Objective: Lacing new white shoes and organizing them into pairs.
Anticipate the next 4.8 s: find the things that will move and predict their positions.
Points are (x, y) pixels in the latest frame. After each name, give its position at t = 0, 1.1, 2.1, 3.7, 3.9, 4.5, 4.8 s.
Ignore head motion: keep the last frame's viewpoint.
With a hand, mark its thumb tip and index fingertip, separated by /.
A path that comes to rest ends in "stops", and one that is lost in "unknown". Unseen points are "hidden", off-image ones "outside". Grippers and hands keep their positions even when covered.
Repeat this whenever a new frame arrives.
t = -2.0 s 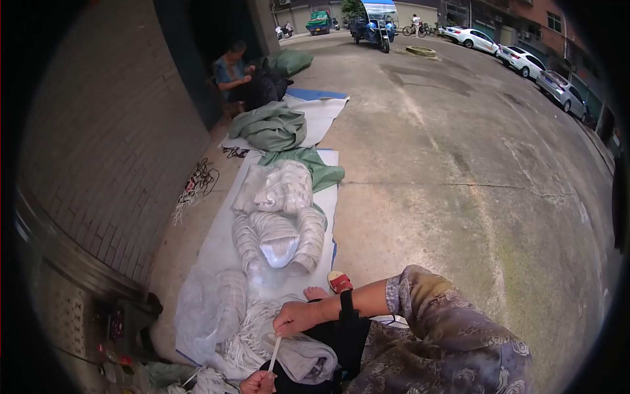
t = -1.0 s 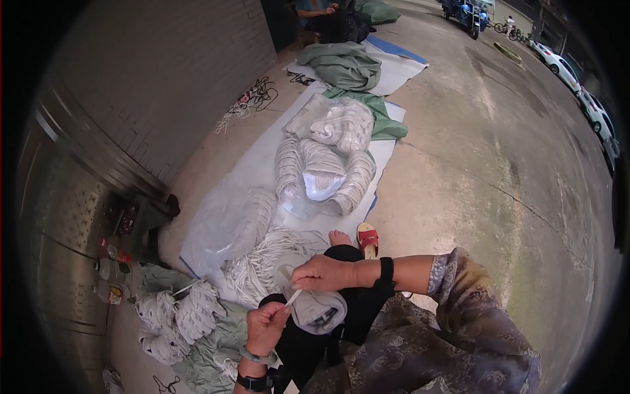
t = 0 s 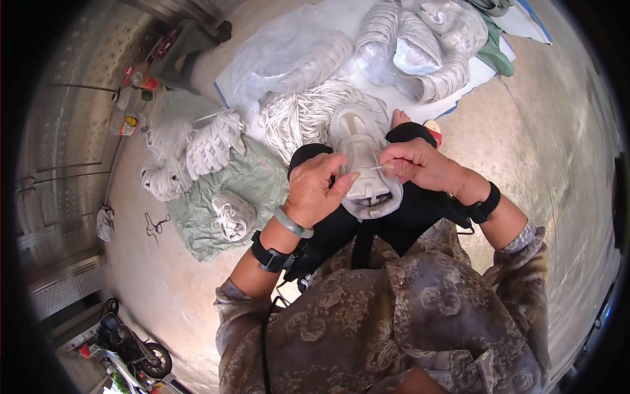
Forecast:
flat white shoelace: (366, 169) (370, 192) (359, 150) stops
left hand: (351, 177)/(345, 165) (355, 205)/(346, 201) (353, 162)/(346, 153) (349, 160)/(338, 160) (350, 159)/(339, 162) (356, 158)/(343, 164) (356, 159)/(346, 163)
right hand: (388, 167)/(385, 169) (385, 186)/(384, 188) (377, 151)/(378, 152) (378, 154)/(381, 149) (375, 150)/(375, 146) (380, 156)/(380, 153) (374, 154)/(373, 155)

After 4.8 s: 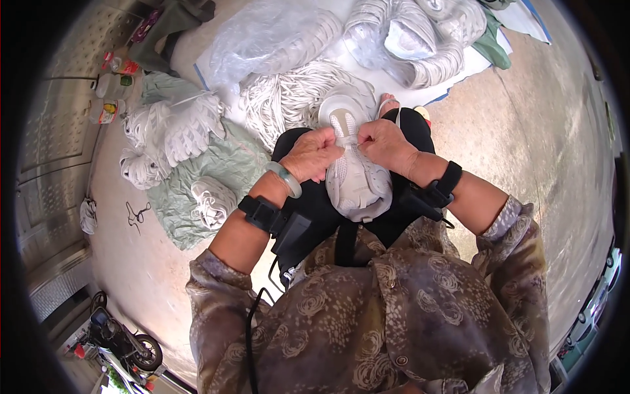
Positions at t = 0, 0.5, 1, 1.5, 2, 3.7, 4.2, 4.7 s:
flat white shoelace: (348, 142) (346, 142) (347, 142) (352, 143) (354, 141) (357, 179) (385, 191) (343, 142)
left hand: (343, 150)/(333, 155) (340, 150)/(338, 140) (341, 145)/(336, 143) (206, 186)/(205, 194) (326, 156)/(326, 143) (64, 191)/(69, 189) (49, 178)/(51, 176) unknown
right hand: (363, 145)/(362, 146) (359, 142)/(353, 143) (357, 145)/(353, 146) (393, 139)/(386, 132) (388, 129)/(377, 117) (595, 116)/(594, 102) unknown

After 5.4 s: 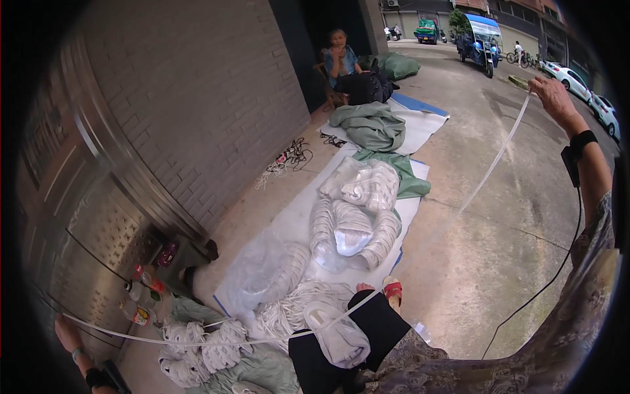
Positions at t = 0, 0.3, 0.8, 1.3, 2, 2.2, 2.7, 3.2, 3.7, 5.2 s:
flat white shoelace: (327, 326) (325, 320) (319, 334) (304, 321) (313, 316) (307, 313) (308, 315) (307, 320) (314, 316) (359, 313)
left hand: (64, 317)/(60, 314) (59, 312)/(55, 307) (53, 319)/(50, 317) (156, 230)/(159, 218) (287, 262)/(289, 259) (279, 261)/(279, 254) (287, 275)/(288, 270) (256, 278)/(261, 278) (294, 280)/(296, 276) (324, 337)/(329, 340)
right hand: (535, 88)/(536, 86) (528, 74)/(529, 72) (495, 81)/(496, 80) (349, 134)/(336, 130) (308, 275)/(305, 278) (295, 279)/(290, 283) (296, 286)/(291, 288) (283, 259)/(281, 262) (296, 271)/(294, 272) (472, 121)/(474, 125)

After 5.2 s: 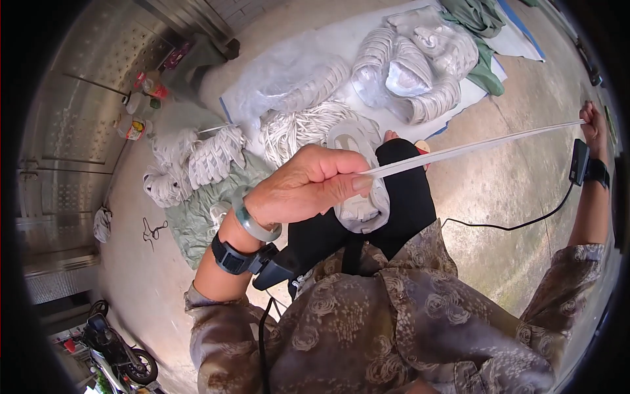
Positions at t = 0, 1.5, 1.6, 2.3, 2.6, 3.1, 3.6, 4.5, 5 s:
white sneaker upper: (358, 175) (345, 175) (344, 175) (340, 145) (359, 219) (352, 179) stops
flat white shoelace: (394, 168) (363, 184) (362, 185) (434, 183) (419, 187) (350, 169) (350, 167) (323, 185) (356, 161)
left hand: (372, 194)/(372, 198) (421, 253)/(429, 247) (420, 253)/(428, 246) (438, 171)/(440, 167) (420, 178)/(429, 167) (211, 181)/(217, 182) (179, 173)/(180, 164) (291, 22)/outside (320, 196)/(329, 164)
right hand: (582, 91)/(583, 96) (361, 191)/(361, 189) (359, 195)/(360, 193) (373, 185)/(369, 175) (366, 179)/(360, 166) (450, 162)/(452, 150) (414, 164)/(412, 152) (372, 160)/(364, 152) (471, 165)/(471, 161)

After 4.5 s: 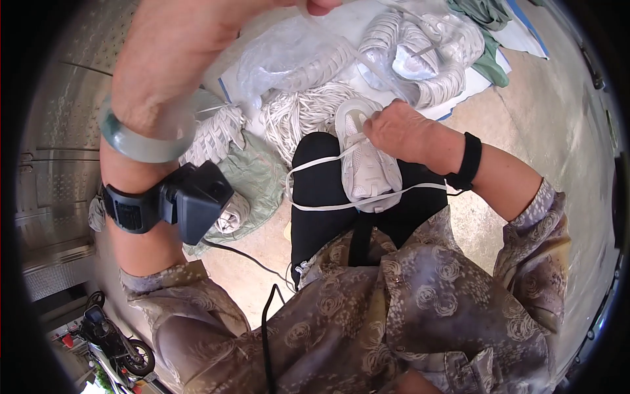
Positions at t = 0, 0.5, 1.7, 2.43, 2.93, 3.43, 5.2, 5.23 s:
flat white shoelace: (345, 155) (372, 138) (357, 143) (380, 133) (442, 137) (352, 138) stops
left hand: outside (332, 172)/(344, 138) (297, 159)/(301, 155) (154, 163)/(155, 155) (85, 191)/(84, 191) (101, 176)/(104, 191) (359, 148)/(353, 147) (356, 143)/(352, 144)
right hand: (389, 137)/(381, 129) (486, 152)/(486, 149) (411, 136)/(407, 129) (570, 132)/(571, 130) unknown

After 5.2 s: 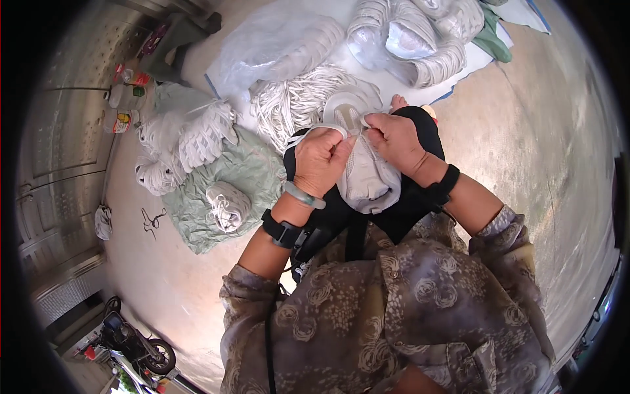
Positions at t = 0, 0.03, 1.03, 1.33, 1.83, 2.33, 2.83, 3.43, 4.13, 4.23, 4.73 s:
flat white shoelace: (346, 132) (344, 132) (321, 148) (318, 142) (320, 134) (322, 133) (338, 131) (320, 132) (357, 148) (359, 149) (354, 145)
left hand: (353, 145)/(346, 144) (348, 140)/(344, 141) (337, 164)/(342, 166) (327, 143)/(331, 152) (332, 135)/(335, 139) (337, 136)/(337, 140) (337, 133)/(331, 128) (344, 162)/(333, 146) (349, 163)/(339, 136) (352, 163)/(342, 132) (349, 159)/(338, 137)
right hand: (370, 131)/(373, 129) (372, 130)/(377, 128) (350, 181)/(369, 184) (369, 160)/(363, 148) (365, 160)/(359, 140) (365, 159)/(359, 136) (364, 159)/(358, 135) (364, 168)/(356, 143) (361, 158)/(367, 140) (362, 160)/(371, 139) (358, 151)/(366, 137)

